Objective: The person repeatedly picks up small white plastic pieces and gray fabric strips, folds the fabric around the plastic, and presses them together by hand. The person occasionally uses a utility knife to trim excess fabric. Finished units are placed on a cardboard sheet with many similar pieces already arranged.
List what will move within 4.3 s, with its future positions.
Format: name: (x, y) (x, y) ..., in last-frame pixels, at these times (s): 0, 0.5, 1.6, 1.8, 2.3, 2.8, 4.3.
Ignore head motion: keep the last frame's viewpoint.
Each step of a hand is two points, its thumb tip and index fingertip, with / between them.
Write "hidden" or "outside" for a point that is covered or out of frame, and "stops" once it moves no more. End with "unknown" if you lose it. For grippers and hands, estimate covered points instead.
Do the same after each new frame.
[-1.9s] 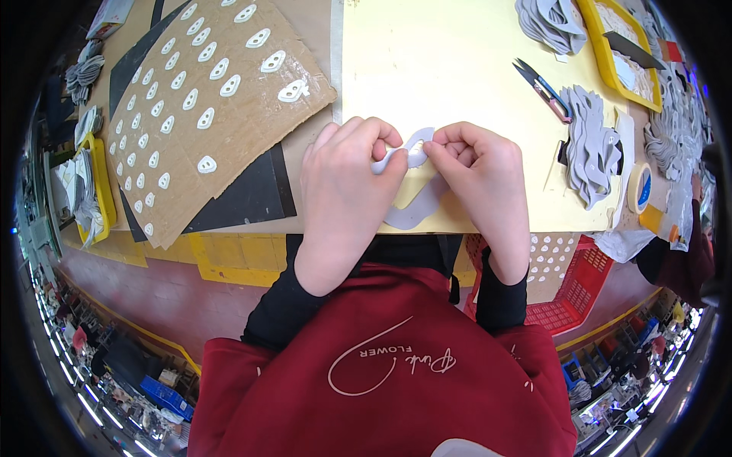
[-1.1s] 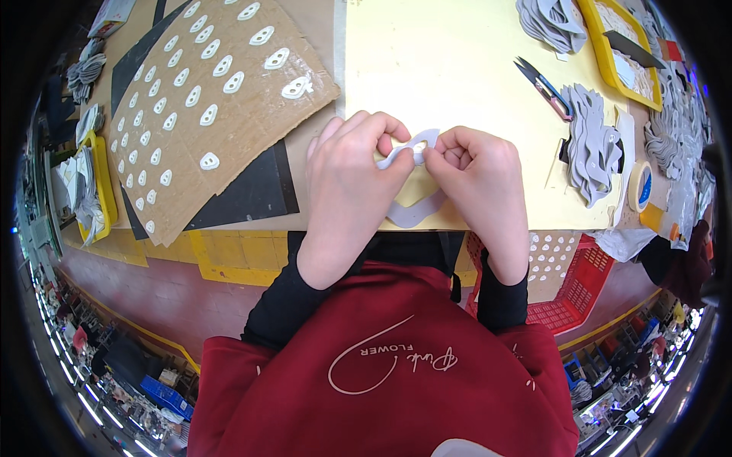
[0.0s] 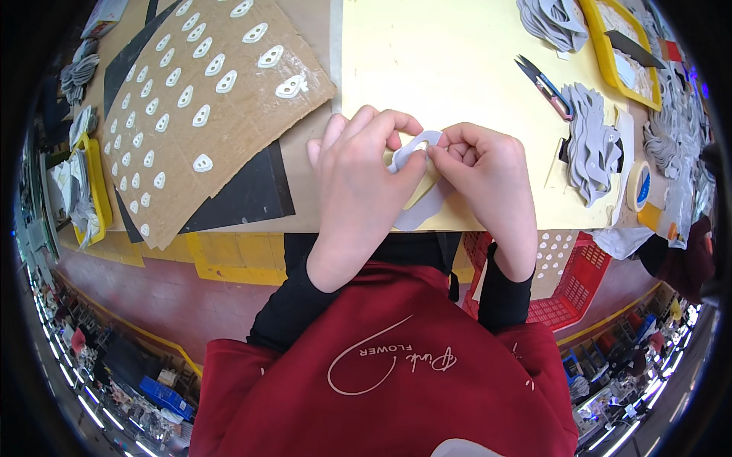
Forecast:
left hand: (408, 155)/(410, 140) (411, 155)/(412, 136) (414, 150)/(415, 128) (409, 149)/(409, 128) (404, 144)/(399, 125) (404, 143)/(401, 129) (408, 132)/(408, 130)
right hand: (437, 153)/(440, 149) (436, 139)/(437, 139) (435, 136)/(437, 134) (435, 137)/(439, 135) (435, 138)/(437, 134) (434, 138)/(436, 134) (441, 147)/(442, 143)

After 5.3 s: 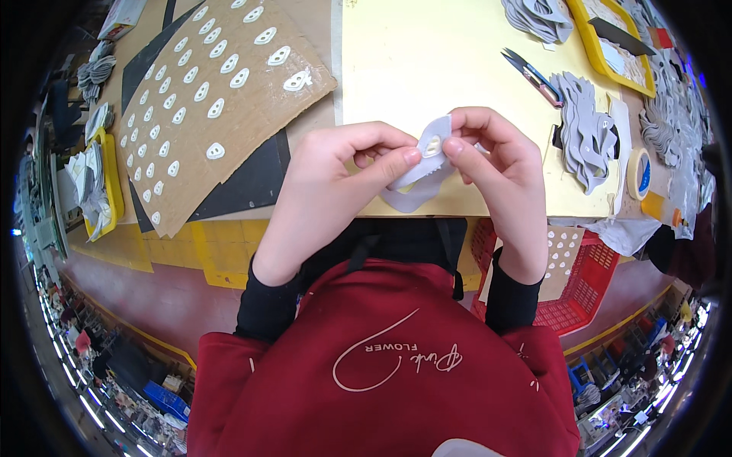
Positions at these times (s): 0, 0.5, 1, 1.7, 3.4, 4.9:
gray curved fabric strip: (409, 201) (427, 189) (432, 206) (436, 186) (424, 206) (414, 206)
small white plastic eyelet piece: (432, 145) (431, 162) (436, 186) (435, 149) (430, 180) (412, 122)
left hand: (408, 159)/(413, 155) (415, 174)/(409, 182) (420, 199)/(407, 195) (425, 161)/(428, 152) (419, 170)/(418, 191) (397, 128)/(399, 122)
right hand: (448, 142)/(441, 133) (438, 172)/(433, 167) (439, 197)/(445, 199) (447, 158)/(443, 155) (434, 182)/(430, 200) (518, 94)/(521, 90)

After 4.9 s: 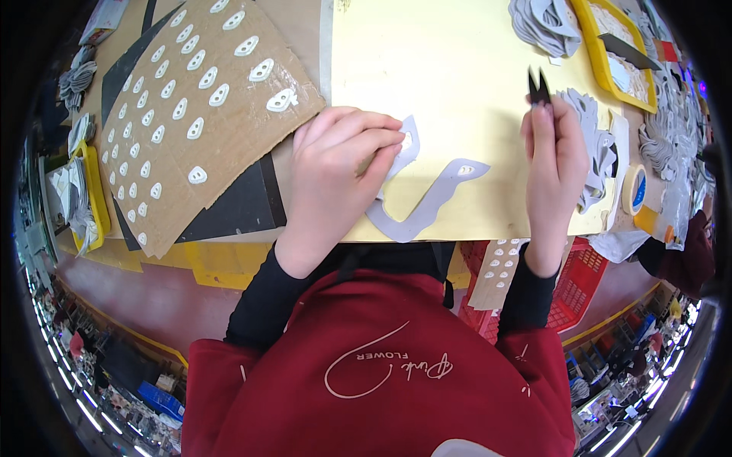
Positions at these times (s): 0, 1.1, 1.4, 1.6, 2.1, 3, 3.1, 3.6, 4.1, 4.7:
gray curved fabric strip: (406, 230) (403, 233) (403, 233) (403, 234) (403, 233) (402, 231) (401, 231) (402, 228) (405, 227) (391, 210)
blue and pink thread snips: (541, 103) (436, 147) (437, 147) (446, 149) (446, 146) (443, 145) (441, 145) (488, 115) (496, 118) (496, 118)
small white plastic eyelet piece: (406, 141) (410, 143) (406, 142) (407, 143) (406, 139) (407, 137) (406, 137) (407, 137) (416, 168) (391, 175)
left hand: (390, 146)/(392, 140) (400, 153)/(397, 149) (401, 152)/(405, 136) (401, 153)/(404, 137) (399, 151)/(396, 132) (400, 150)/(402, 117) (400, 151)/(402, 118) (402, 144)/(407, 117) (394, 177)/(398, 138) (359, 168)/(366, 152)
right hand: (520, 113)/(523, 107) (438, 158)/(457, 169) (440, 157)/(456, 165) (442, 154)/(452, 158) (442, 150)/(450, 156) (440, 149)/(448, 155) (436, 150)/(447, 152) (481, 131)/(485, 93) (430, 176)/(422, 181) (398, 203)/(399, 193)

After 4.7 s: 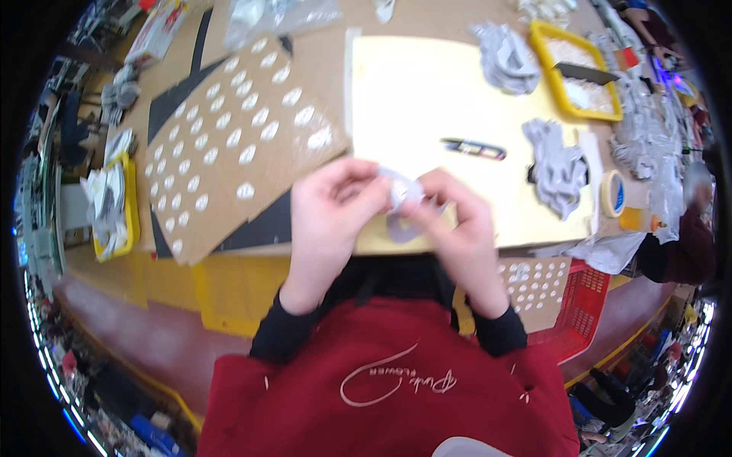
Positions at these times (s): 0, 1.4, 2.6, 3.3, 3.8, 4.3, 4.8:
gray curved fabric strip: hidden hidden (404, 221) (404, 221) (398, 218) (423, 224) (475, 245)
left hand: (376, 185)/(380, 176) (348, 206)/(359, 190) (208, 214)/(197, 194) (202, 234)/(188, 222) (182, 226)/(177, 228) (184, 233)/(183, 229) (398, 189)/(395, 183)
right hand: (405, 210)/(405, 206) (570, 174)/(569, 171) (415, 190)/(410, 179) (414, 197)/(409, 186) (388, 179)/(387, 164) (435, 222)/(439, 212) (524, 207)/(523, 198)

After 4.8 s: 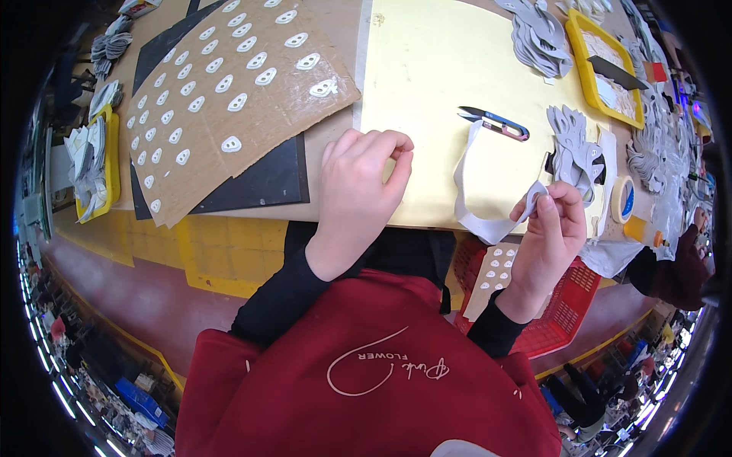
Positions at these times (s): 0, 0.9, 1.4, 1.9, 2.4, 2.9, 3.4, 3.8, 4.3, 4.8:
gray curved fabric strip: (486, 230) (428, 267) (402, 238) (392, 245) (385, 238) (396, 229) stops
left hand: (408, 155)/(404, 148) (405, 234)/(414, 217) (401, 179)/(394, 138) (390, 166)/(384, 150) (393, 174)/(388, 165) (393, 170)/(387, 167) (388, 172)/(377, 172) (387, 169)/(377, 164) (393, 169)/(381, 162) (396, 166)/(384, 142)
right hand: (544, 197)/(545, 186) (442, 259)/(452, 255) (421, 171)/(424, 147) (418, 152)/(418, 139) (413, 149)/(420, 150) (414, 150)/(420, 150) (413, 153)/(419, 149) (417, 162)/(424, 158) stops

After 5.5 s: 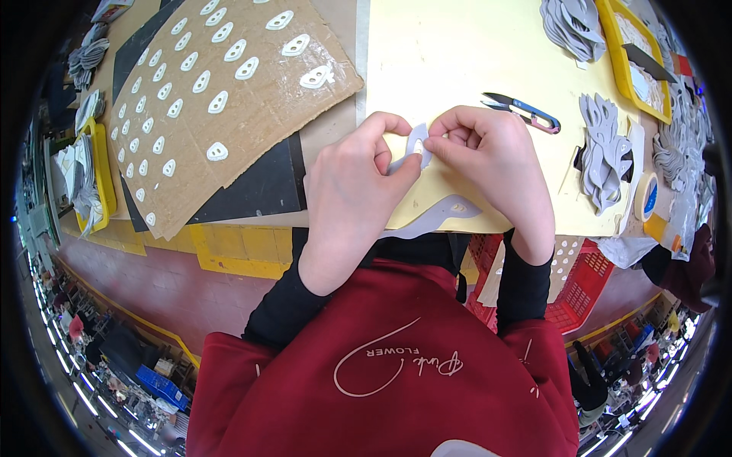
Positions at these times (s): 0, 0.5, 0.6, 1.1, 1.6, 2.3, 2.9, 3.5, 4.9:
gray curved fabric strip: (409, 231) (407, 232) (403, 233) (396, 233) (391, 233) (389, 233) (386, 234) (402, 230) (460, 228)
small white plastic eyelet piece: (417, 146) (417, 146) (417, 149) (414, 149) (412, 147) (414, 146) (414, 148) (417, 147) (467, 202)
left hand: (409, 160)/(399, 140) (409, 157)/(401, 141) (404, 150)/(399, 141) (399, 143)/(395, 136) (399, 142)/(392, 135) (403, 136)/(396, 131) (405, 135)/(397, 129) (408, 160)/(400, 141) (448, 225)/(448, 236)
right hand: (432, 142)/(439, 139) (434, 137)/(439, 136) (433, 137)/(436, 133) (435, 136)/(433, 132) (431, 137)/(430, 128) (429, 134)/(427, 128) (425, 135)/(430, 131) (428, 132)/(432, 131) (462, 208)/(469, 208)

